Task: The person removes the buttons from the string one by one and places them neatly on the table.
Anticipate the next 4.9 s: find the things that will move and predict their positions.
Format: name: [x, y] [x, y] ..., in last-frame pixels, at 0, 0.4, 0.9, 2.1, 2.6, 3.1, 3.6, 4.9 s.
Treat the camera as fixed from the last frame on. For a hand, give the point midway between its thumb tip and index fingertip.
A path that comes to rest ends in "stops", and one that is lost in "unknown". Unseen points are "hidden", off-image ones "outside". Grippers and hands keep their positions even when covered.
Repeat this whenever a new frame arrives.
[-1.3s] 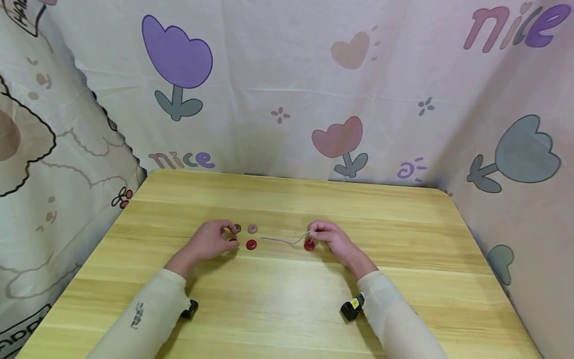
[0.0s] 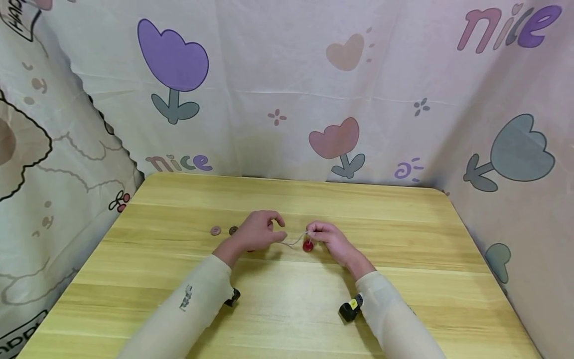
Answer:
red button: [308, 246] [308, 246] [308, 246] [305, 245] [307, 242] [307, 241] [305, 241] [298, 234]
thin beige string: [291, 244] [299, 238] [302, 236] [289, 232] [286, 234] [292, 242] [301, 235] [294, 231]
left hand: [279, 233] [289, 238] [296, 244] [282, 225] [276, 233] [289, 233] [296, 234] [294, 228]

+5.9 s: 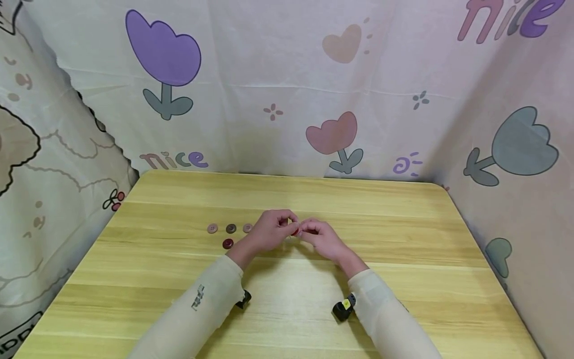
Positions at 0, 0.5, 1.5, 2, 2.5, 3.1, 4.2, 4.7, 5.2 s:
red button: [296, 232] [297, 232] [297, 229] [298, 230] [298, 232] [296, 231] [296, 231] [290, 230] [283, 227]
left hand: [293, 228] [294, 228] [280, 224] [278, 222] [285, 227] [283, 228] [291, 236] [285, 233] [278, 231]

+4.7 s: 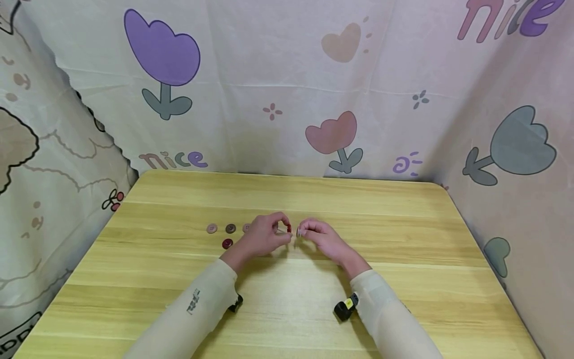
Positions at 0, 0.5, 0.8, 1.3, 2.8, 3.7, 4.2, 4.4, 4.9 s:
red button: [290, 229] [283, 227] [278, 225] [271, 222] [245, 216] [229, 215] [225, 215] [222, 215] [213, 216]
thin beige string: [293, 231] [290, 229] [287, 227] [284, 226] [271, 224] [266, 223] [264, 223] stops
left hand: [285, 233] [278, 231] [273, 230] [266, 227] [240, 220] [222, 219] [217, 218] [215, 218] [207, 220]

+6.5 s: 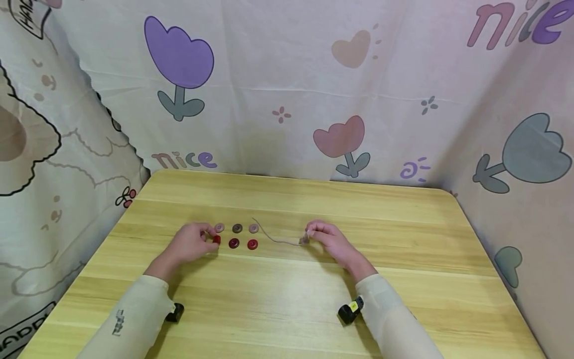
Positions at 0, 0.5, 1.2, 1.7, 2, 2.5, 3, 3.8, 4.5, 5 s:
mauve button: [303, 241] [303, 242] [303, 242] [303, 242] [303, 242] [303, 242] [303, 242] [303, 242] [293, 236] [287, 230]
thin beige string: [276, 241] [277, 241] [277, 241] [277, 241] [278, 241] [288, 242] [294, 244] [296, 243] [299, 234] [296, 229]
left hand: [210, 245] [208, 247] [220, 238] [245, 230] [255, 231] [273, 237] [282, 244] [288, 247] [283, 232] [277, 225]

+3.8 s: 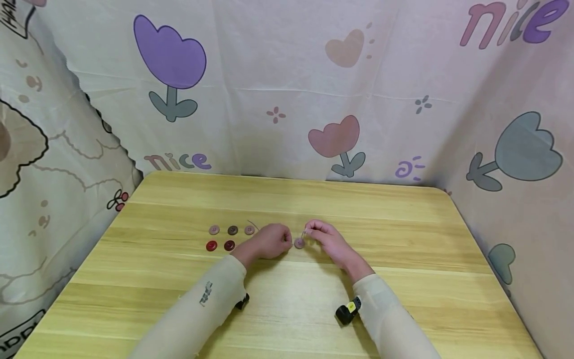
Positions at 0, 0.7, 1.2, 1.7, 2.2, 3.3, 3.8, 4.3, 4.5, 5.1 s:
mauve button: [299, 243] [289, 237] [282, 231] [280, 231] [278, 231] [262, 226] [252, 223] [244, 221] [241, 220] [231, 220]
thin beige string: [292, 244] [295, 234] [292, 230] [292, 229] [290, 229] [284, 228] [279, 227] [275, 226] [274, 226] [269, 226]
left hand: [284, 248] [279, 233] [273, 227] [274, 235] [273, 236] [255, 230] [246, 226] [241, 226] [235, 224] [223, 223]

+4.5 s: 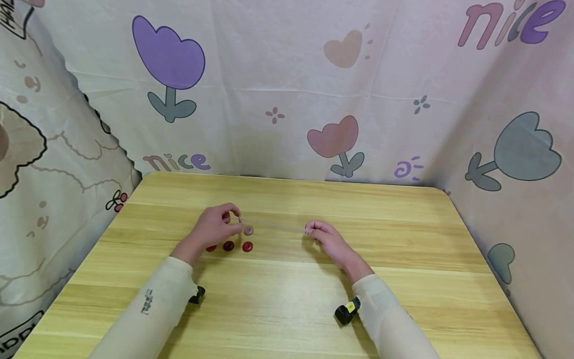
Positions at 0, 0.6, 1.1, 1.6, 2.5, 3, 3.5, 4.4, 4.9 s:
mauve button: [239, 220] [230, 220] [225, 220] [220, 220] [215, 222] [219, 233] [231, 247] [238, 258] [241, 261]
thin beige string: [273, 226] [268, 226] [267, 226] [264, 226] [276, 238] stops
left hand: [234, 224] [222, 223] [217, 223] [211, 223] [207, 226] [213, 237] [223, 254] [230, 264] [233, 265]

